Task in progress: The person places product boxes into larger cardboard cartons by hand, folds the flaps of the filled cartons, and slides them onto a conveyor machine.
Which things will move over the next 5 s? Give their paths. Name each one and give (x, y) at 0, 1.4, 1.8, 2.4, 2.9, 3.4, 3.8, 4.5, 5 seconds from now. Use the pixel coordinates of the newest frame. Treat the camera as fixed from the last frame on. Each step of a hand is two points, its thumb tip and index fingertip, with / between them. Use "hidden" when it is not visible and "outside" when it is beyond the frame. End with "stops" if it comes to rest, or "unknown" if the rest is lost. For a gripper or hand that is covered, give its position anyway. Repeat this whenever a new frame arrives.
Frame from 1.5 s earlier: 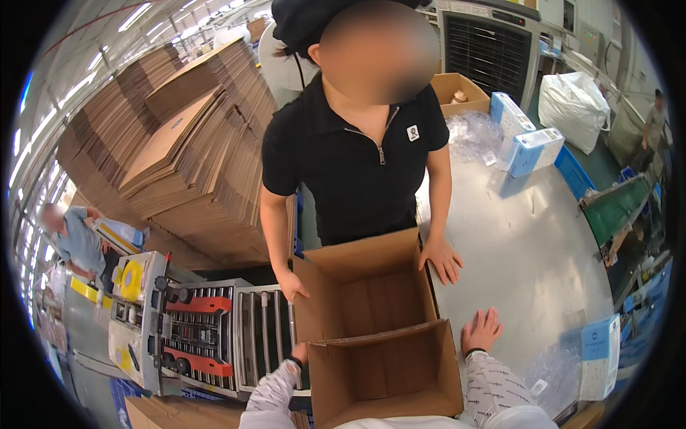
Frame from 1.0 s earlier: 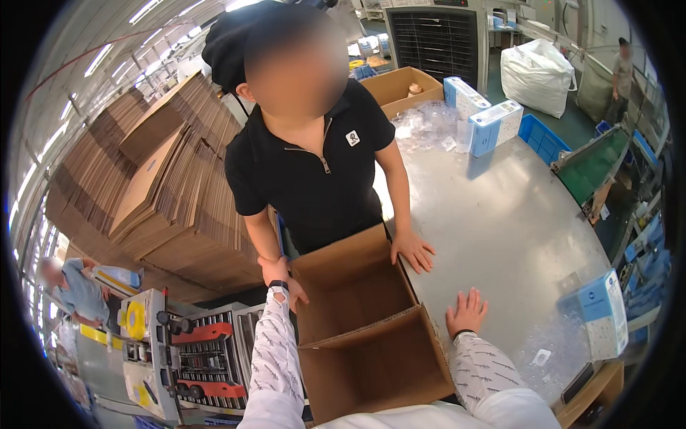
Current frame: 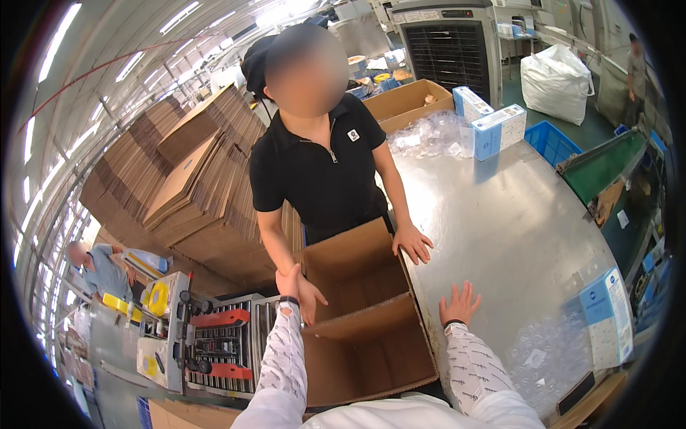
open brown cardboard carton: (367, 352) (367, 352) (367, 352) (379, 344) (382, 327) (371, 352) (370, 363) (371, 380) (375, 378)
left hand: (296, 265)/(288, 262) (387, 297)/(381, 305) (375, 296)/(377, 293) (379, 316)/(384, 307) (372, 298)/(364, 293) (386, 312)/(378, 309) (360, 317)/(356, 311) (347, 352)/(339, 350) (344, 355)/(344, 356)
right hand: (444, 300)/(456, 287) (450, 297)/(461, 282) (447, 303)/(460, 289) (439, 301)/(451, 288) (439, 299)/(451, 287) (449, 291)/(460, 281) (387, 319)/(392, 301) (406, 332)/(408, 329) (411, 342)/(412, 338)

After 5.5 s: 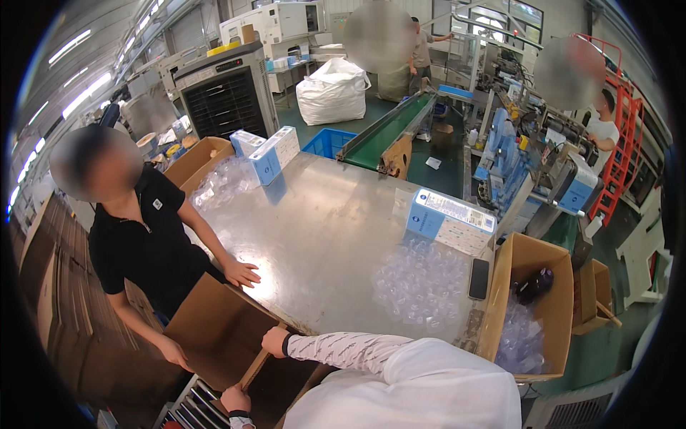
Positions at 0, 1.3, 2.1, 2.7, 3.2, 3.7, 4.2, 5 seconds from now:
open brown cardboard carton: (281, 384) (257, 374) (250, 371) (247, 369) (246, 368) (247, 366) (251, 366) (277, 371)
left hand: (244, 391)/(241, 388) (228, 371)/(217, 369) (219, 364)/(212, 358) (219, 360)/(209, 358) (218, 358)/(208, 355) (218, 358)/(206, 354) (221, 361)/(211, 358) (233, 361)/(224, 362)
right hand: (277, 349)/(277, 347) (249, 331)/(245, 328) (243, 332)/(238, 326) (239, 330)/(233, 324) (238, 329)/(234, 323) (240, 329)/(234, 323) (244, 327)/(239, 325) (256, 322)/(254, 321)

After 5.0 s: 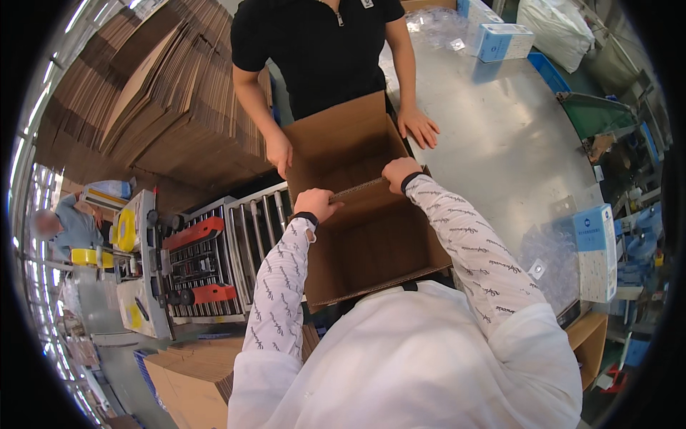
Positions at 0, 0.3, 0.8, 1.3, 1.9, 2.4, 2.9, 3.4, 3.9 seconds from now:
open brown cardboard carton: (373, 241) (368, 235) (367, 238) (372, 251) (373, 250) (385, 247) (393, 244) (364, 249) (364, 252)
left hand: (341, 206)/(330, 201) (337, 200)/(324, 194) (344, 194)/(330, 166) (355, 219)/(357, 210) (356, 217)/(358, 207) (360, 217)/(362, 210) (364, 213)/(358, 208) (352, 215)/(344, 211) (351, 216)/(345, 208)
right hand: (396, 183)/(394, 181) (391, 175)/(388, 173) (380, 179)/(374, 155) (389, 205)/(387, 203) (388, 205)/(385, 202) (387, 204)/(386, 200) (387, 202)/(383, 195) (373, 199)/(373, 196) (371, 195)/(372, 195)

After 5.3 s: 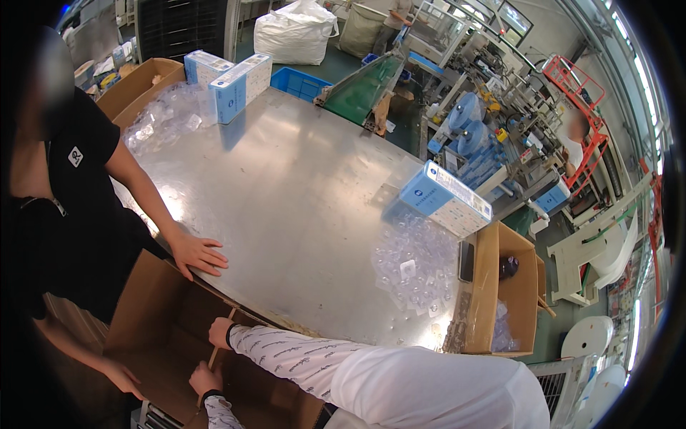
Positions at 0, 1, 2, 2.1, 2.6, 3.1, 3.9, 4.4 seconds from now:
right hand: (221, 342)/(222, 341) (233, 346)/(226, 340) (231, 347)/(224, 341) (231, 347)/(224, 340) (230, 347)/(223, 340) (224, 349)/(219, 339) (229, 353)/(224, 341) (227, 348)/(221, 339)

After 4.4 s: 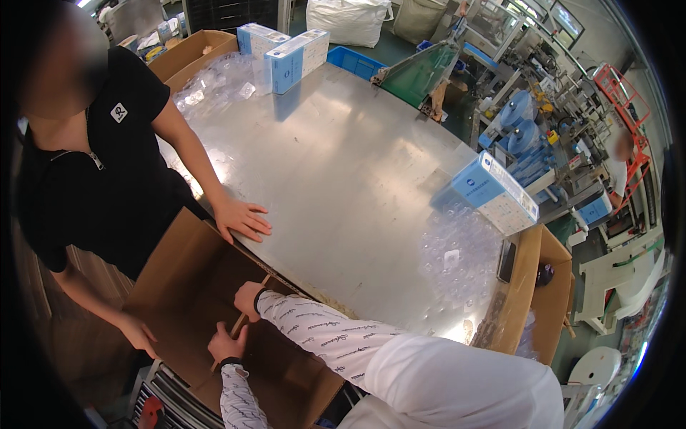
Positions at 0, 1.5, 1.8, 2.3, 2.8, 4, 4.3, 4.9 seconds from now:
open brown cardboard carton: (281, 365) (275, 361) (275, 362) (274, 362) (274, 364) (272, 363) (276, 365) (296, 368)
left hand: (243, 328)/(225, 327) (242, 338)/(227, 341) (242, 335)/(227, 340) (242, 336)/(227, 340) (243, 335)/(228, 339) (240, 337)/(226, 339) (243, 341)/(229, 340) (281, 362)/(248, 344)
right hand: (255, 318)/(251, 308) (256, 321)/(248, 312) (252, 316)/(245, 307) (255, 319)/(249, 310) (255, 317)/(248, 307) (253, 318)/(246, 311) (252, 316)/(249, 311) (295, 359)/(271, 348)

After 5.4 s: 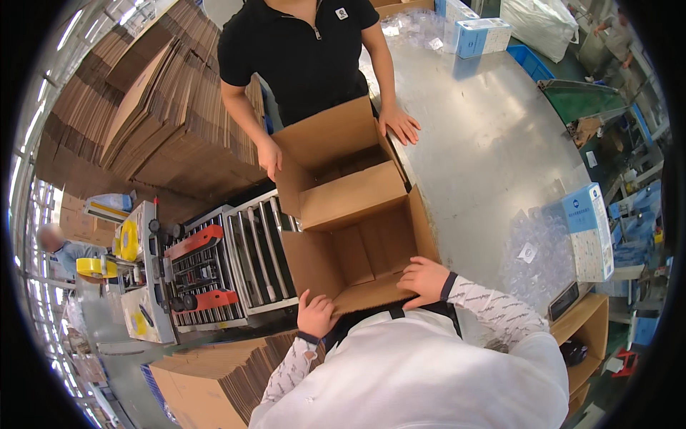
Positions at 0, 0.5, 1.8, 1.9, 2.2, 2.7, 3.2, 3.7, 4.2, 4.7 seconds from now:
open brown cardboard carton: (362, 252) (366, 231) (372, 246) (373, 247) (371, 234) (377, 237) (373, 228) (367, 242) stops
left hand: (342, 312)/(334, 303) (353, 230)/(346, 220) (374, 264)/(365, 231) (378, 265)/(375, 235) (371, 259)/(360, 229) (358, 213)/(351, 206) (369, 212)/(361, 187) (368, 291)/(359, 278) (367, 288)/(361, 288) (371, 298)/(366, 296)
right hand: (408, 303)/(404, 283) (412, 272)/(420, 260) (412, 276)/(417, 268) (413, 276)/(418, 267) (413, 277)/(420, 268) (413, 282)/(418, 274) (407, 276)/(413, 266) (402, 274)/(415, 261) (425, 270)/(424, 268) (429, 282)/(425, 278)

